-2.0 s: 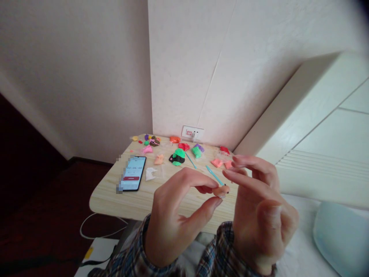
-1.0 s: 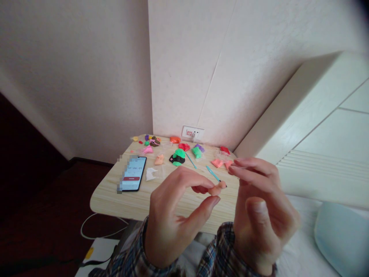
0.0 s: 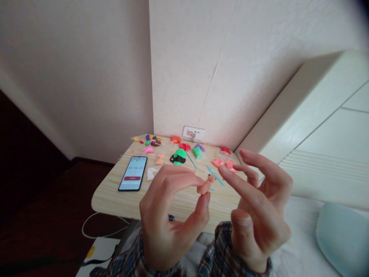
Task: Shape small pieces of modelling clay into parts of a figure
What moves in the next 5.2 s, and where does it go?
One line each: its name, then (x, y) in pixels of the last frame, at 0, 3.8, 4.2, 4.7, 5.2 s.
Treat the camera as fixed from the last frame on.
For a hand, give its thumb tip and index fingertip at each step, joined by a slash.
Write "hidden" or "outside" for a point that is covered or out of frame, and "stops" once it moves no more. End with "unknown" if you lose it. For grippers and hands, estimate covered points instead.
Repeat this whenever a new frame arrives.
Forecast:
small peach clay figure: (206, 185) (219, 182) (220, 184) (221, 187) (225, 191)
tiny peach clay strip: hidden hidden (229, 175) (232, 186) (234, 190)
left hand: (201, 190)/(209, 190) (222, 185)/(216, 184) (221, 186)/(218, 188) (216, 188)/(219, 190) (232, 198)/(228, 187)
right hand: (231, 205)/(225, 171) (208, 173)/(208, 176) (234, 171)/(230, 176) (230, 182)/(233, 186) (233, 181)/(231, 188)

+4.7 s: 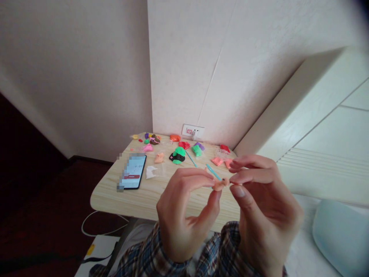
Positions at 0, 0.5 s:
left hand: (215, 185)/(219, 187) (231, 195)/(228, 184)

